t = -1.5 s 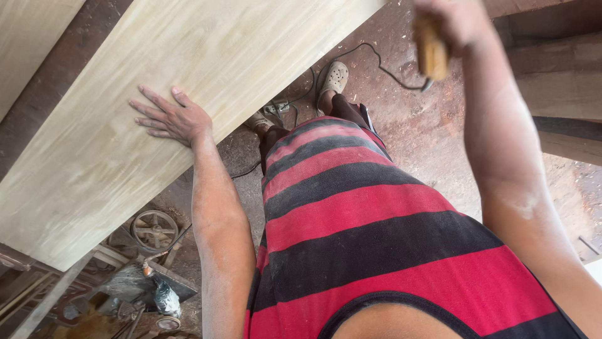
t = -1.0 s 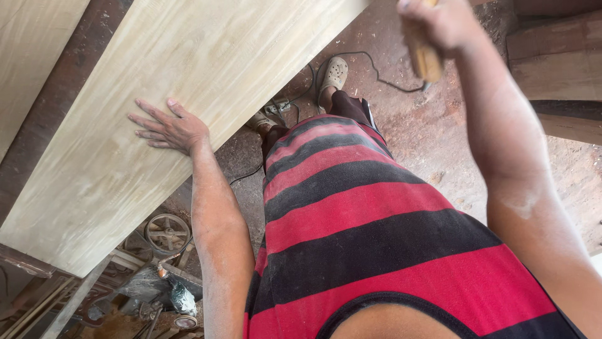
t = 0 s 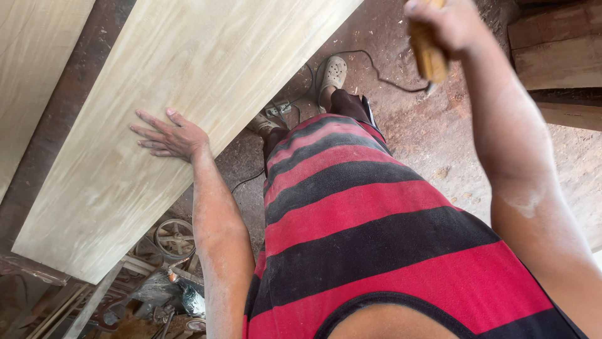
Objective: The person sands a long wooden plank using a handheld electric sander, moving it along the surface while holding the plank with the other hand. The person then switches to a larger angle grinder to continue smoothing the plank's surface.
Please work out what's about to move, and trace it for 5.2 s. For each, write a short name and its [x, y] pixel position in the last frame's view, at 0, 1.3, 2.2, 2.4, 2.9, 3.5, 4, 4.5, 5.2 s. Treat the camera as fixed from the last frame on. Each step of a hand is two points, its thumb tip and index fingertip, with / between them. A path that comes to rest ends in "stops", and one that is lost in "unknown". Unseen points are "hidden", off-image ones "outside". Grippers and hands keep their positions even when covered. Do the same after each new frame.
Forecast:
yellow corded angle grinder: [425, 30] [502, 27] [423, 7] [408, 15] outside outside [393, 34] [324, 88] [346, 38]
left hand: [167, 110]/[136, 112] [179, 115]/[148, 117] unknown
right hand: [412, 8]/[417, 10] [470, 14]/[468, 13] [417, 24]/[416, 20] [416, 39]/[410, 25] outside outside [404, 60]/[401, 48] [345, 107]/[340, 87] [351, 59]/[354, 49]

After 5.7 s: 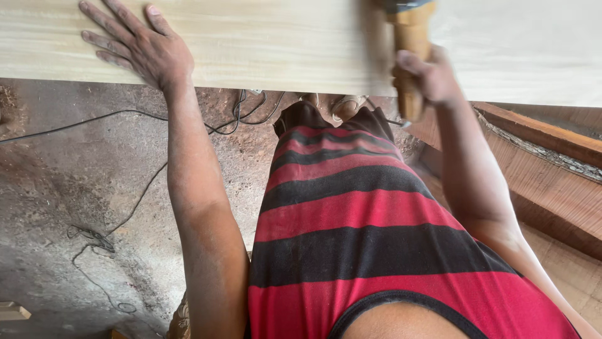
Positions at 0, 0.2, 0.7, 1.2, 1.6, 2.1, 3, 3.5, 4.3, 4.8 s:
yellow corded angle grinder: [411, 40] [463, 39] outside outside [526, 6] [328, 12] [473, 78] [503, 116] [409, 12] [466, 1]
left hand: [145, 14]/[103, 2] [149, 12]/[108, 0] [150, 13]/[108, 1] [156, 14]/[115, 1] [155, 10]/outside [158, 17]/[117, 12] [264, 24]/outside [387, 74]/[418, 47] outside outside
right hand: [400, 53]/[398, 56] [452, 48]/[443, 51] outside/[329, 5] outside/[456, 3] [520, 7]/[495, 21] [318, 14]/[324, 19] [469, 75]/[459, 78] [499, 117]/[488, 115] [403, 25]/[399, 19] [456, 7]/[450, 9]

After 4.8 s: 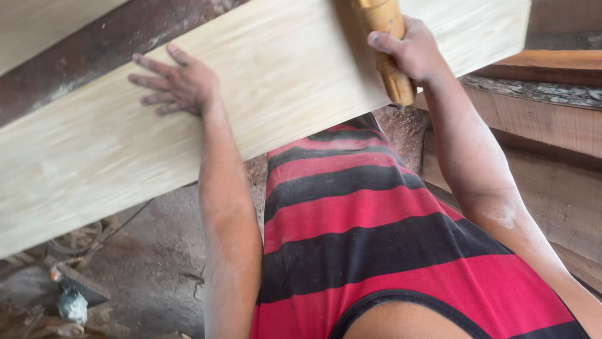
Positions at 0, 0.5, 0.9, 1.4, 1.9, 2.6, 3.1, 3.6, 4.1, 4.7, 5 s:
yellow corded angle grinder: [384, 23] [471, 34] [479, 8] outside outside [492, 1] [469, 39] [451, 92] [459, 123] [461, 103] [479, 114]
left hand: [170, 46]/[133, 57] [152, 43]/[117, 55] [154, 37]/[122, 49] [163, 28]/[126, 37] [153, 5]/[116, 17] outside outside [329, 3]/outside [325, 27]/outside [322, 26]/outside [325, 26]/outside
right hand: [372, 39]/[376, 32] [461, 6]/[456, 8] outside outside outside [475, 19]/[461, 26] [461, 53]/[454, 51] [444, 111]/[446, 99] [453, 134]/[452, 123] [451, 119]/[452, 111] [470, 116]/[465, 112]

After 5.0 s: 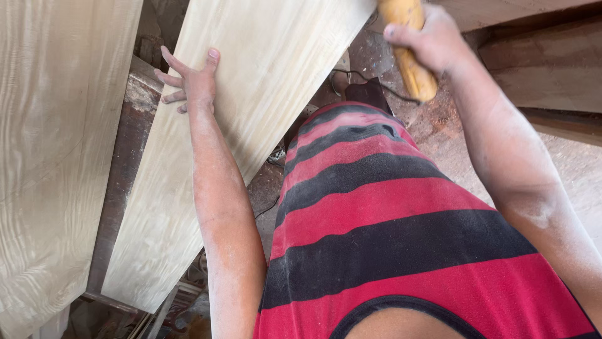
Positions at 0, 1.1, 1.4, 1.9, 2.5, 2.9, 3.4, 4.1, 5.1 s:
yellow corded angle grinder: [404, 21] outside outside outside outside outside outside [204, 125] outside
left hand: [215, 51]/[159, 49] [231, 54]/[166, 42] [233, 51]/[167, 41] [237, 53]/[176, 43] [250, 55]/[186, 41] [249, 54]/[183, 40] [218, 76]/[194, 76] [162, 169]/[153, 179] [171, 176]/[157, 185]
right hand: [386, 34]/[393, 27] [353, 2]/outside outside outside outside outside outside [201, 136]/[213, 121] outside

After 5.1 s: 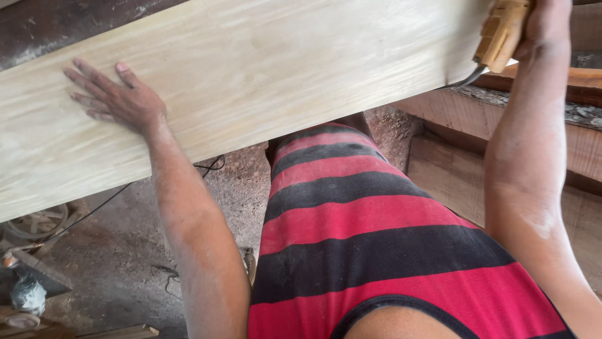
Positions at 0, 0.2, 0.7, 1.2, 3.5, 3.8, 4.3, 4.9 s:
yellow corded angle grinder: [505, 24] [480, 25] [313, 55] [436, 24] [286, 87] [374, 85] [396, 81] [415, 80]
left hand: [119, 67]/[78, 63] [121, 65]/[83, 60] [134, 48]/[95, 43] [129, 49]/[89, 44] unknown
right hand: outside/[502, 1] [480, 15]/[469, 19] [307, 71]/[315, 60] [433, 23]/[427, 28] [287, 109]/[297, 95] [364, 98]/[365, 97] [386, 87]/[383, 88] [407, 85]/[405, 85]

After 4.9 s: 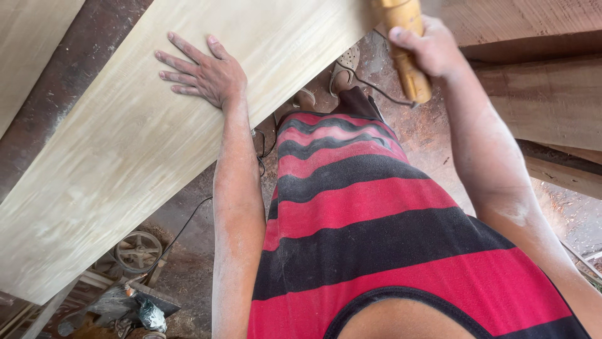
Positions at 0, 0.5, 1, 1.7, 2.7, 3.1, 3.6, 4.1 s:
yellow corded angle grinder: [403, 23] [456, 30] [406, 62] [400, 60] [456, 11] [460, 1] [470, 21] [359, 25]
right hand: [393, 33]/[395, 32] [453, 10]/[450, 10] [397, 83]/[400, 69] [396, 78]/[398, 65] [452, 17]/[448, 17] [456, 4]/[450, 7] [460, 27]/[454, 30] [362, 47]/[367, 37]

